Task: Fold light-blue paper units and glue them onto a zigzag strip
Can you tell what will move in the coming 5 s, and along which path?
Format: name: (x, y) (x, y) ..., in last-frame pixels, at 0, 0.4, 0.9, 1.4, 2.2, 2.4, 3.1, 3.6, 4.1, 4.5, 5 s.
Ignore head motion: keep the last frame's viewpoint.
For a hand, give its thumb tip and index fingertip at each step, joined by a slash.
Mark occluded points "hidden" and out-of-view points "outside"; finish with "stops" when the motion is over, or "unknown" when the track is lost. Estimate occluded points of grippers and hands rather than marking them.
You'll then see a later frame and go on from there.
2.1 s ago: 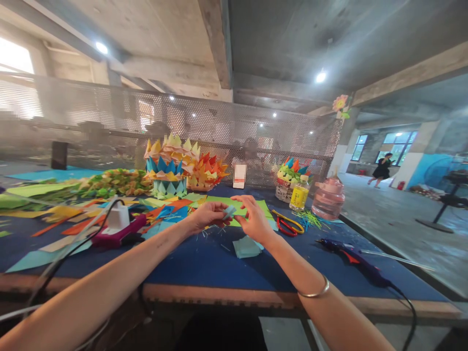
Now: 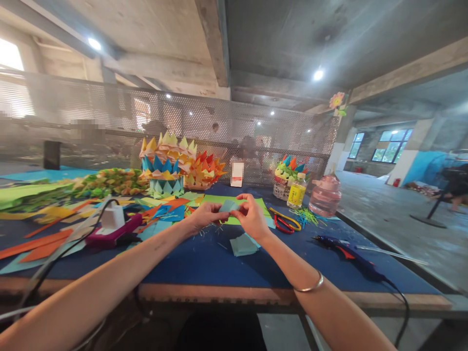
small light-blue folded paper: (230, 206) (229, 205) (227, 202) (233, 200) (232, 202) (231, 203) (230, 204) (227, 207) (226, 205) (229, 201) (223, 199)
left hand: (232, 214)/(229, 217) (231, 213)/(227, 217) (230, 207)/(226, 213) (227, 208)/(227, 199) (228, 209)/(230, 209) (230, 211)/(227, 212) (232, 211)/(226, 208) (231, 212)/(225, 195) (229, 210)/(228, 195) (232, 210)/(232, 206) (226, 204)/(220, 207)
right hand: (232, 211)/(237, 201) (233, 209)/(238, 201) (233, 207)/(234, 200) (236, 206)/(234, 209) (231, 210)/(234, 217) (230, 211)/(231, 218) (227, 214)/(229, 220) (226, 216)/(231, 221) (226, 214)/(231, 219) (227, 209)/(230, 215) (244, 208)/(236, 199)

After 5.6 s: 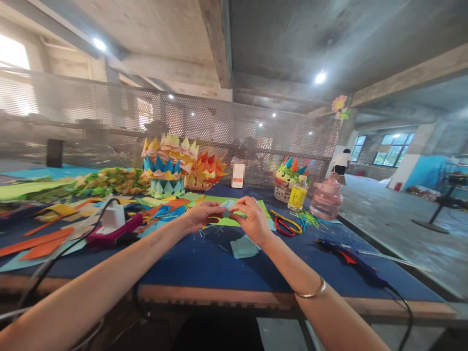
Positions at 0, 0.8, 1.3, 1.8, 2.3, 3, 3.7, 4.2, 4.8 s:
left hand: (229, 208)/(225, 211) (231, 211)/(229, 214) (232, 216)/(231, 216) (231, 220)/(228, 218) (226, 205)/(222, 207) (229, 209)/(226, 209) (231, 212)/(226, 211) (232, 212)/(227, 212) (234, 215)/(228, 215)
right hand: (230, 213)/(227, 211) (232, 212)/(238, 202) (232, 211)/(238, 200) (230, 212)/(236, 206) (236, 216)/(235, 195) (227, 216)/(226, 217) (230, 212)/(231, 215) (230, 213)/(233, 215) (232, 212)/(236, 215)

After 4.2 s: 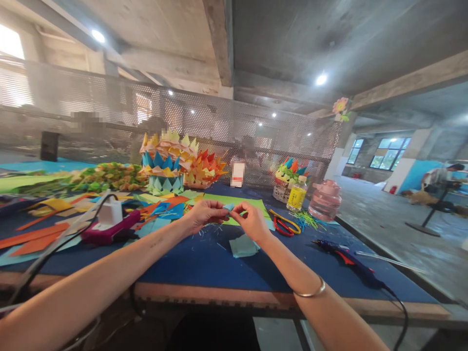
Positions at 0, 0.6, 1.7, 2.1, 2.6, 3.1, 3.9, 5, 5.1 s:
right hand: (230, 212)/(232, 215) (232, 211)/(235, 215) (232, 212)/(238, 207) (233, 208)/(238, 204) (235, 209)/(231, 208) (230, 213)/(228, 211) (233, 212)/(232, 214) (231, 213)/(228, 214) (233, 212)/(231, 209)

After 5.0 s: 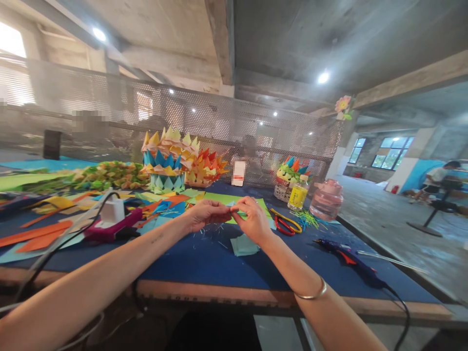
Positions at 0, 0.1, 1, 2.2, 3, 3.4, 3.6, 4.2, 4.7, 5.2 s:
right hand: (233, 211)/(230, 213) (234, 210)/(233, 208) (228, 214)/(232, 205) (233, 211)/(233, 210) (232, 211)/(232, 210) (232, 209)/(230, 209) (233, 210)/(228, 210) (234, 213)/(228, 212) (230, 209)/(237, 200) (229, 211)/(234, 203)

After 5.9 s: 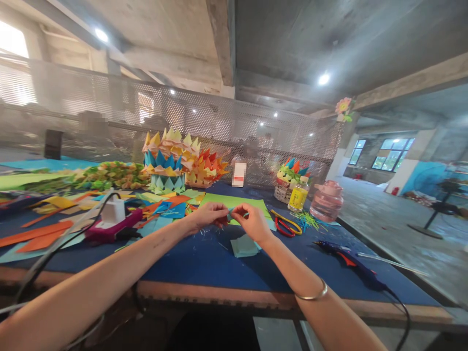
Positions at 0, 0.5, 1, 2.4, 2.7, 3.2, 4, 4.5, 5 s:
right hand: (232, 214)/(232, 215) (232, 213)/(229, 209) (232, 212)/(232, 211) (235, 212)/(228, 211) (240, 215)/(229, 211) (230, 211)/(238, 201) (231, 213)/(230, 212) stops

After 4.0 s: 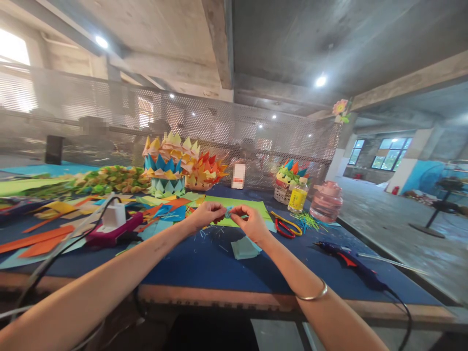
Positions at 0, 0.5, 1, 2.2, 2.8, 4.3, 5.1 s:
left hand: (232, 209)/(224, 217) (233, 216)/(227, 220) (233, 213)/(229, 218) (231, 216)/(230, 217) (231, 210)/(227, 213) (231, 206)/(227, 208) (232, 206)/(228, 208)

